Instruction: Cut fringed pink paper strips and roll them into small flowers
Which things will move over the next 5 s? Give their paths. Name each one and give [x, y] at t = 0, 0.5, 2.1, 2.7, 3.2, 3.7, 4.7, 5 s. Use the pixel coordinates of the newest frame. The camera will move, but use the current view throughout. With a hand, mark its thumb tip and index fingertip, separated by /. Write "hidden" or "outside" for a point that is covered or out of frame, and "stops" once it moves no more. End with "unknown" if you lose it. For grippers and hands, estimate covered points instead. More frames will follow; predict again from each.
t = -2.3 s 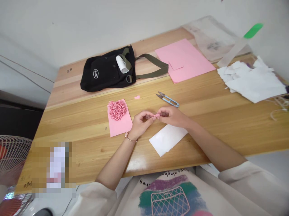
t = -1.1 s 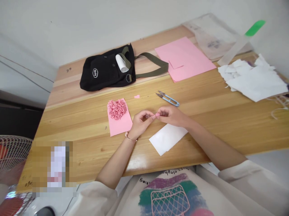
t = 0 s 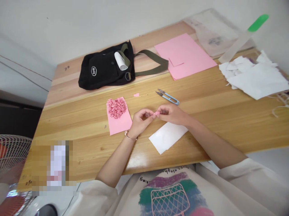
small pink paper square: [157, 113] [157, 114] hidden [164, 115] stops
left hand: [157, 116]/[154, 116] [157, 115]/[154, 116] [155, 115]/[155, 114] [173, 143]/[173, 141] [164, 148]/[165, 146] [164, 148]/[166, 144] [154, 152]/[157, 150] [154, 153]/[157, 151]

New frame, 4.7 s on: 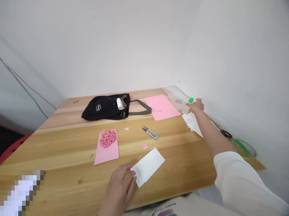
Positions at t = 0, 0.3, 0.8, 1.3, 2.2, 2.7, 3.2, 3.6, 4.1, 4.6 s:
left hand: [132, 178]/[136, 178] [132, 180]/[136, 179] [132, 180]/[136, 180] [133, 179]/[136, 180] [133, 179]/[136, 180] [135, 178]/[138, 179] [138, 176]/[142, 174] [147, 171]/[150, 166] [148, 159]/[150, 157] [145, 166]/[146, 165]
right hand: [186, 104]/[195, 99] [186, 108]/[193, 107] [186, 108]/[189, 109] [188, 109]/[191, 110] [192, 107]/[198, 106] [192, 124]/[190, 121] [180, 127]/[180, 125] [164, 128]/[169, 135] [168, 125]/[172, 132] [243, 158]/[255, 154]

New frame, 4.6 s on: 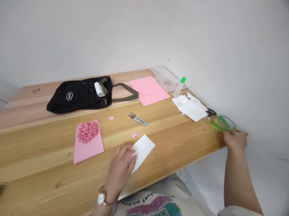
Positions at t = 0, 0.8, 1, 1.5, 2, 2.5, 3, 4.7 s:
left hand: [134, 156]/[136, 154] [86, 155]/[87, 153] [71, 164]/[72, 161] [80, 157]/[77, 153] [78, 117]/[77, 112] [89, 101]/[85, 98] unknown
right hand: [225, 132]/[235, 127] [159, 103]/[157, 101] [154, 107]/[155, 105] [155, 107]/[160, 104] [155, 107]/[160, 104] [156, 105]/[161, 102] [157, 105]/[163, 100] [163, 100]/[167, 99]

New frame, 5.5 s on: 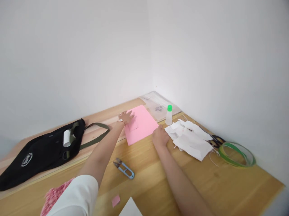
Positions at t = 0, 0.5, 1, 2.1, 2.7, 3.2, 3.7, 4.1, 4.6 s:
pink card with paper flower cluster: [55, 201] [55, 201] [55, 201] [55, 201] [55, 201] [55, 201] [55, 201] [55, 201] [58, 215]
left hand: [132, 117]/[130, 114] [150, 109]/[146, 107] [148, 109]/[143, 107] [147, 109]/[143, 106] [137, 104]/[132, 98] [44, 102]/[34, 98] unknown
right hand: [158, 130]/[160, 128] [158, 130]/[160, 128] [159, 130]/[161, 128] [159, 130]/[162, 126] [157, 128]/[158, 128] [152, 129]/[152, 126] [126, 140]/[129, 138] [81, 180]/[80, 182] [68, 184]/[74, 176]

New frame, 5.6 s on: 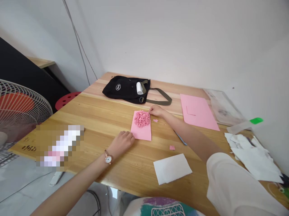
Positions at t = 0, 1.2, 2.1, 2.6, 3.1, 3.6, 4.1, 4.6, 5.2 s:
pink card with paper flower cluster: [141, 125] [195, 130] [214, 145] [212, 148] [217, 147] [221, 146] stops
left hand: [130, 139]/[130, 141] [184, 141]/[182, 143] [210, 163]/[204, 162] [210, 169]/[204, 168] [218, 169]/[211, 168] [221, 167]/[215, 166] [222, 168]/[216, 168] [223, 171]/[216, 171] [174, 145]/[171, 147]
right hand: [150, 114]/[149, 116] [203, 121]/[200, 121] [218, 132]/[214, 132] [215, 134]/[212, 134] [219, 133]/[215, 133] [223, 133]/[219, 133] [224, 133]/[219, 133] [223, 133]/[220, 133] [227, 141]/[221, 138]

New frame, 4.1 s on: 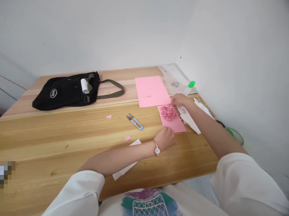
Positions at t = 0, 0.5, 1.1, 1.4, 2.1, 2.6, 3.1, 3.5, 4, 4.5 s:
left hand: [172, 137]/[169, 138] [171, 140]/[168, 142] [123, 137]/[123, 139] [114, 133]/[118, 131] [115, 132]/[118, 131] [117, 136]/[121, 134] [124, 141]/[125, 138] [126, 141]/[127, 139] [121, 139]/[122, 141] [119, 137]/[119, 134]
right hand: [174, 105]/[172, 105] [174, 105]/[172, 105] [164, 114]/[161, 112] unknown

